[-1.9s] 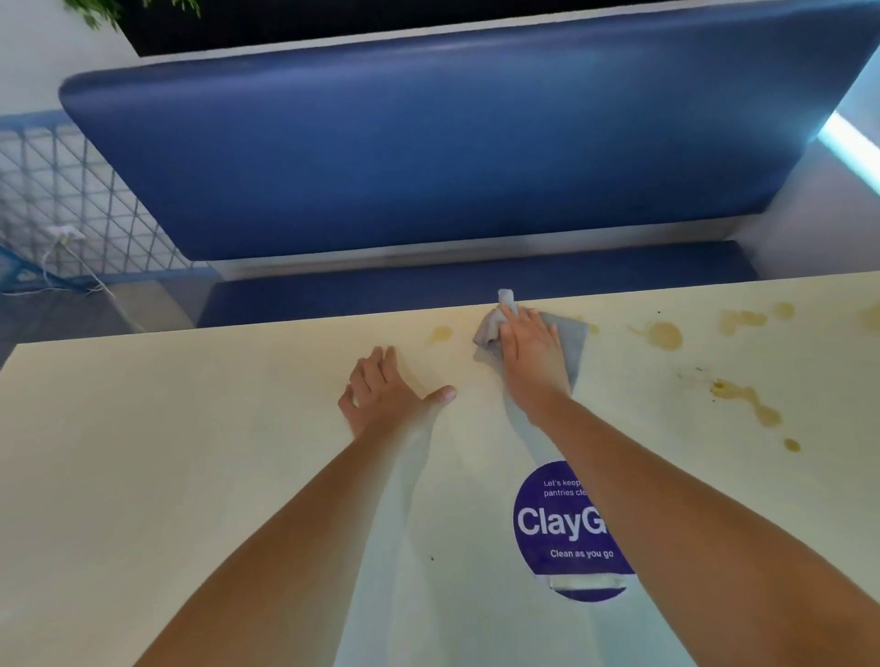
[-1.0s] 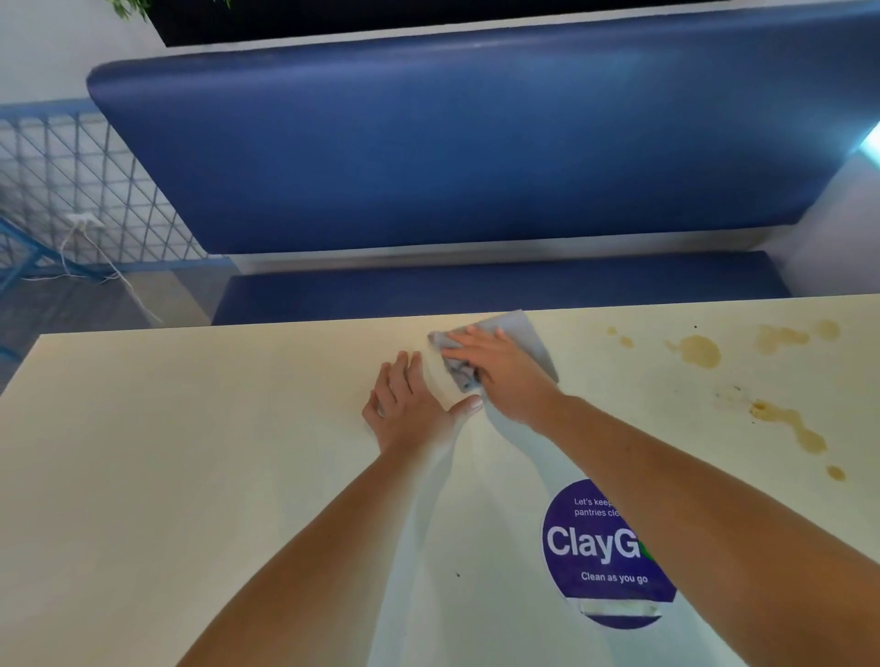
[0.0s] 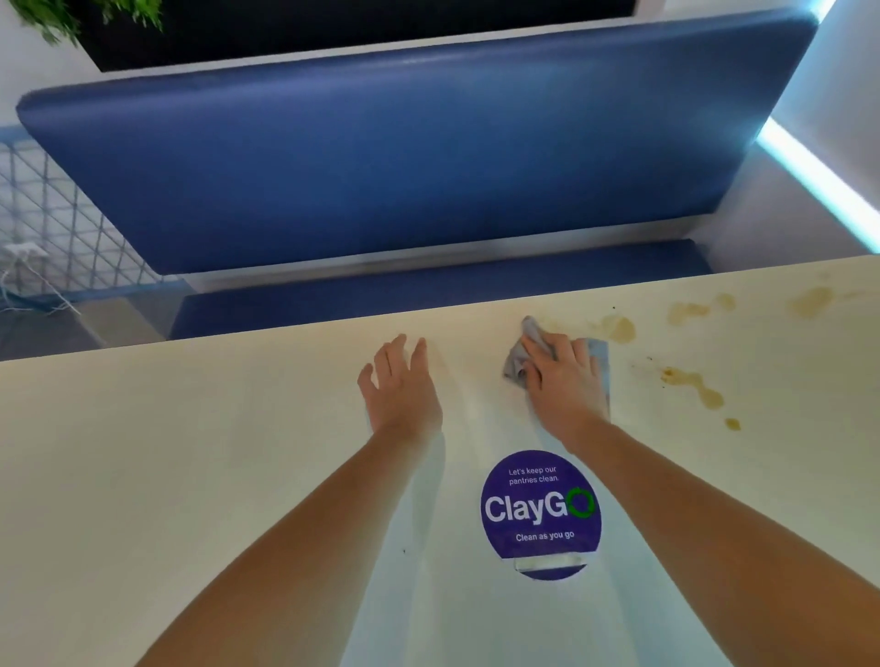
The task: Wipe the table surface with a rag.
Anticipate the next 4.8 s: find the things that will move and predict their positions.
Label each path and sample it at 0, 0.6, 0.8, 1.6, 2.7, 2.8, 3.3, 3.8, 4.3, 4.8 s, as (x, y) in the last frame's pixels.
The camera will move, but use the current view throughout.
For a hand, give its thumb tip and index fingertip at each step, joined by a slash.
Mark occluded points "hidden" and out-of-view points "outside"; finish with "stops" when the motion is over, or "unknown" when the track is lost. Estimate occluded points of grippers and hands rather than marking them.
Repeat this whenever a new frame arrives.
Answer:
gray cleaning rag: (555, 362) (590, 370) (599, 395) (723, 413) (700, 379) (694, 391) (650, 330) (633, 348) (653, 338) (646, 390)
left hand: (422, 391)/(415, 331) (533, 397)/(488, 349) (533, 396)/(511, 363) (629, 407)/(558, 371) (631, 407)/(555, 370) (637, 409)/(559, 359) (632, 410)/(552, 339) (634, 411)/(551, 340) (639, 412)/(554, 342) (628, 448)/(561, 343)
right hand: (532, 360)/(529, 332) (573, 371)/(548, 343) (572, 400)/(555, 370) (697, 425)/(662, 394) (670, 380)/(645, 349) (675, 406)/(641, 382) (627, 333)/(611, 298) (619, 358)/(583, 329) (636, 340)/(602, 311) (615, 389)/(591, 392)

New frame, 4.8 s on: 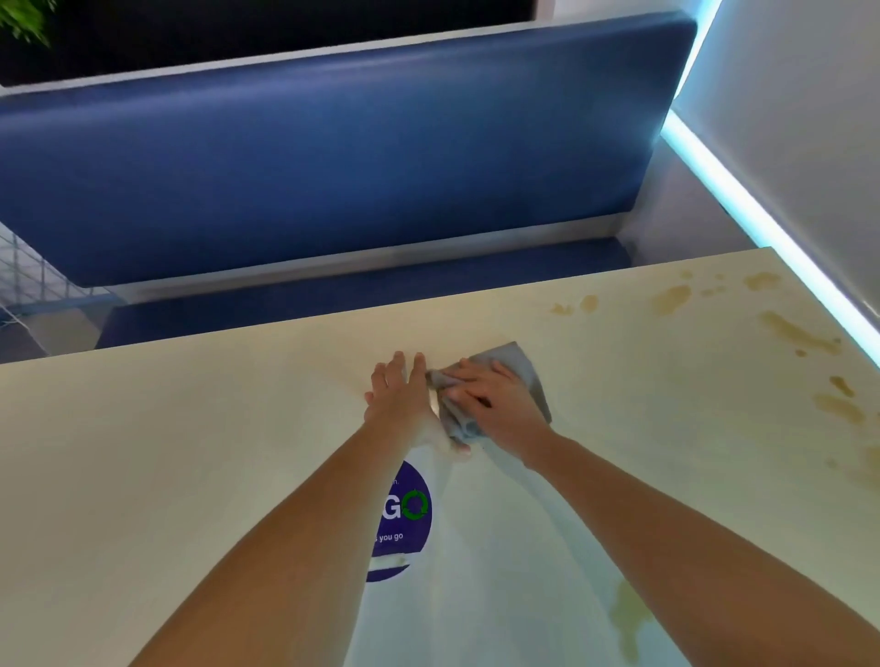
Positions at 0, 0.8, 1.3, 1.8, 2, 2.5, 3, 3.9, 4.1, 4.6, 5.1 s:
gray cleaning rag: (490, 392) (520, 367) (593, 349) (565, 334) (590, 311) (609, 346) (648, 335) (706, 286) (700, 302) (722, 300) (746, 311)
left hand: (468, 449)/(419, 348) (476, 413)/(432, 330) (525, 393)/(468, 327) (531, 383)/(478, 313) (530, 382)/(478, 313) (530, 376)/(499, 324) (603, 342)/(576, 298) (617, 339)/(589, 291) (622, 344)/(591, 302) (629, 343)/(595, 294) (651, 331)/(649, 301)
right hand: (459, 392)/(441, 395) (486, 370)/(475, 338) (563, 350)/(562, 316) (546, 337)/(524, 305) (579, 311)/(569, 267) (584, 347)/(566, 320) (641, 346)/(622, 325) (693, 287)/(691, 269) (668, 303)/(665, 272) (697, 298)/(682, 270) (713, 312)/(707, 280)

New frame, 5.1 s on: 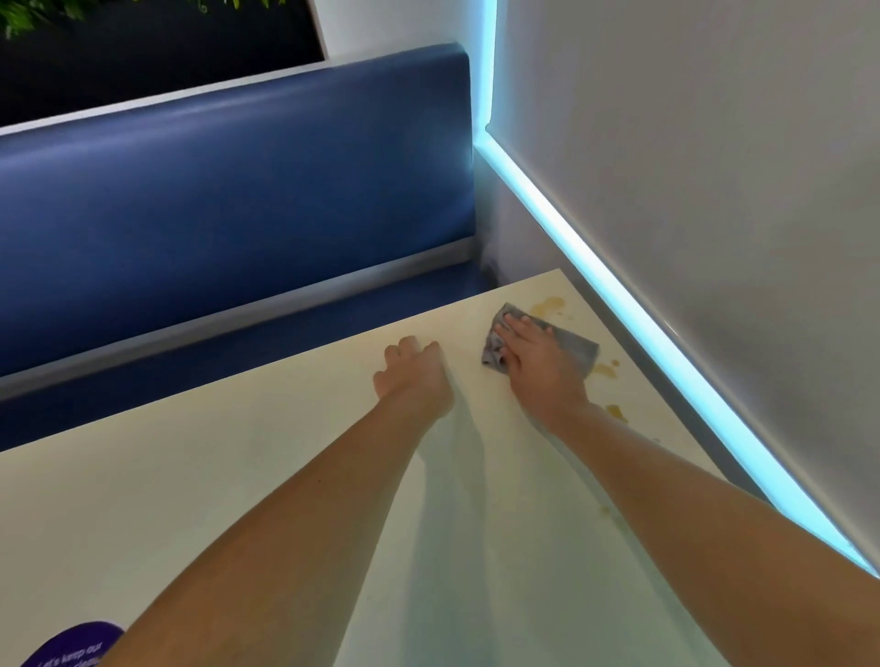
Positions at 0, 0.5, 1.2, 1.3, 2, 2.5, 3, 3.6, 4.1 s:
gray cleaning rag: (538, 344) (556, 357) (571, 308) (546, 328) (592, 345) (615, 391) (613, 406) (641, 449) (662, 476)
left hand: (434, 388)/(435, 352) (506, 384)/(467, 348) (503, 381)/(464, 341) (503, 382)/(463, 342) (500, 378)/(466, 346) (505, 381)/(478, 353) (563, 482)/(501, 379) (552, 476)/(500, 380) (555, 471)/(519, 424)
right hand: (507, 350)/(498, 316) (530, 359)/(511, 340) (542, 308)/(536, 280) (521, 331)/(506, 304) (571, 350)/(548, 320) (596, 396)/(567, 374) (603, 408)/(582, 400) (618, 454)/(592, 434) (640, 484)/(616, 464)

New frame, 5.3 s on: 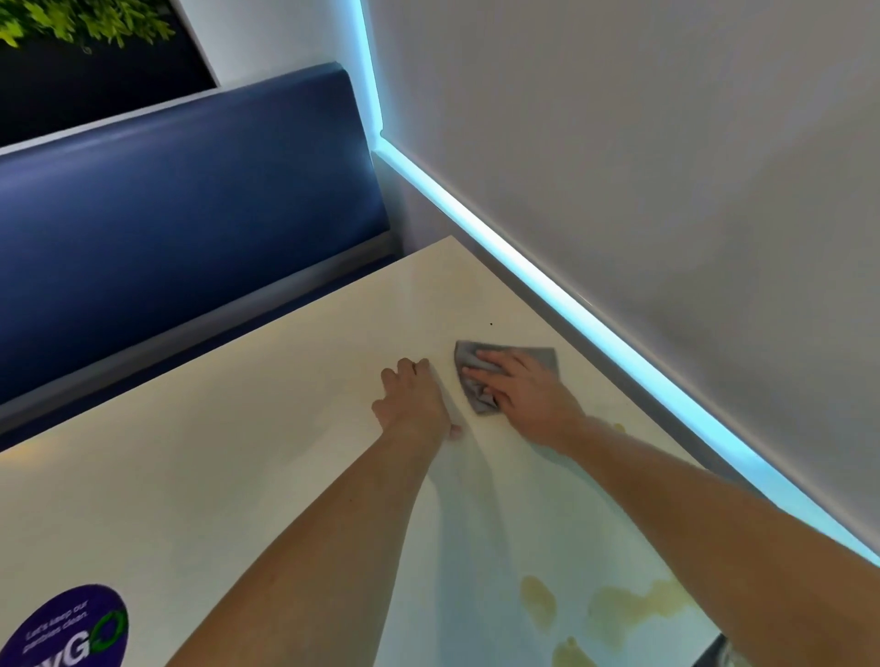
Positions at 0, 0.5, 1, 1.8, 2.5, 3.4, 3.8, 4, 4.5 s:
gray cleaning rag: (506, 375) (543, 332) (599, 408) (635, 450) (665, 495) (636, 567) (600, 596) (622, 562) (559, 634)
left hand: (461, 429)/(426, 369) (459, 430)/(428, 366) (453, 422)/(442, 391) (570, 497)/(510, 447) (572, 494)/(512, 447) (553, 501)/(528, 469) (509, 519)/(516, 471) (482, 555)/(485, 497) (468, 564)/(475, 502)
right hand: (496, 386)/(473, 373) (528, 335)/(513, 313) (574, 410)/(551, 391) (609, 461)/(582, 423) (634, 492)/(604, 464) (600, 572)/(598, 512) (593, 604)/(556, 552) (596, 558)/(571, 511) (530, 647)/(503, 594)

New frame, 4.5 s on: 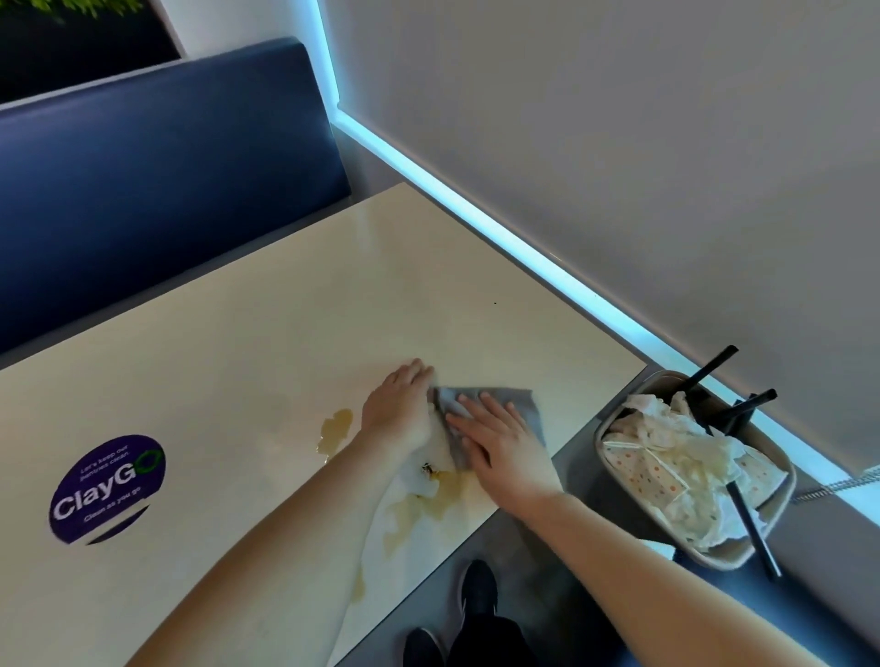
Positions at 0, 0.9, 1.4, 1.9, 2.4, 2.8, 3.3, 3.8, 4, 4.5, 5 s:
gray cleaning rag: (488, 424) (477, 453) (478, 474) (473, 474) (465, 465) (467, 464) (426, 526) (410, 511) (420, 483) (379, 531) (367, 529)
left hand: (425, 396)/(429, 358) (399, 458)/(378, 409) (394, 456)/(355, 409) (395, 455)/(357, 409) (389, 455)/(397, 421) (392, 453)/(396, 426) (294, 504)/(297, 446) (296, 498)/(280, 464) (292, 502)/(281, 469) (259, 516)/(278, 468) (258, 482)/(279, 474)
right hand: (468, 431)/(450, 407) (464, 466)/(443, 444) (457, 488)/(443, 471) (455, 480)/(435, 465) (458, 481)/(443, 464) (459, 480)/(444, 463) (405, 544)/(385, 521) (400, 528)/(372, 496) (397, 485)/(382, 455) (347, 571)/(328, 525) (346, 565)/(327, 529)

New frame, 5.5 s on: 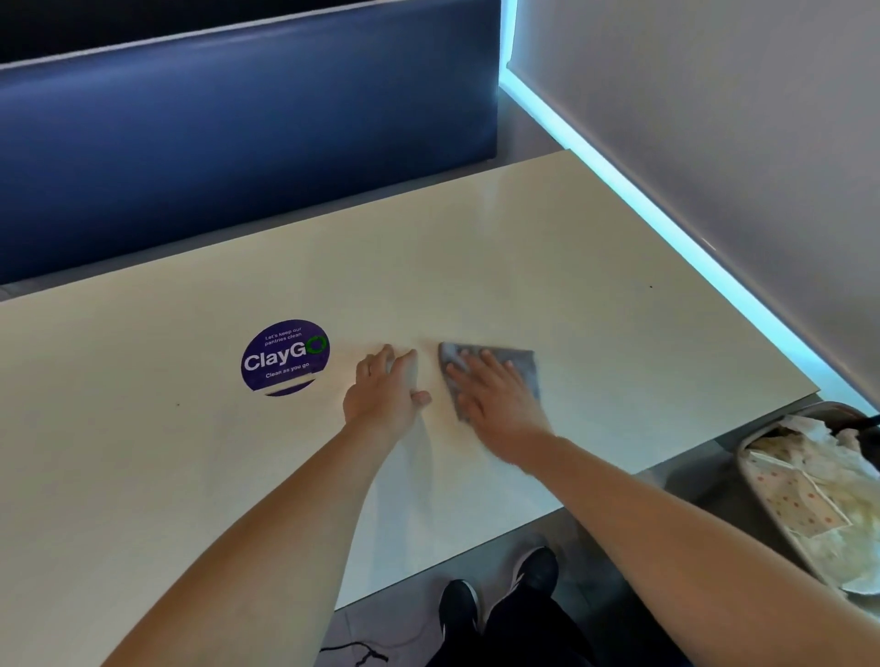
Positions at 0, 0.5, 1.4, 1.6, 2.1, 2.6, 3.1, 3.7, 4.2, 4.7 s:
gray cleaning rag: (490, 382) (485, 393) (524, 405) (534, 404) (575, 391) (619, 337) (698, 294) (685, 289) (637, 270) (594, 218)
left hand: (423, 386)/(412, 350) (417, 380)/(413, 349) (404, 383)/(392, 363) (410, 394)/(409, 363) (499, 336)/(508, 316) (550, 298)/(546, 269) (575, 291)/(563, 263) (575, 290)/(565, 261) (574, 273)/(563, 255) (496, 218)/(503, 207)
right hand: (464, 388)/(450, 357) (464, 409)/(447, 374) (494, 415)/(481, 382) (493, 417)/(490, 380) (549, 405)/(536, 369) (606, 343)/(587, 322) (669, 294)/(671, 267) (643, 284)/(660, 262) (608, 269)/(606, 258) (564, 221)/(564, 206)

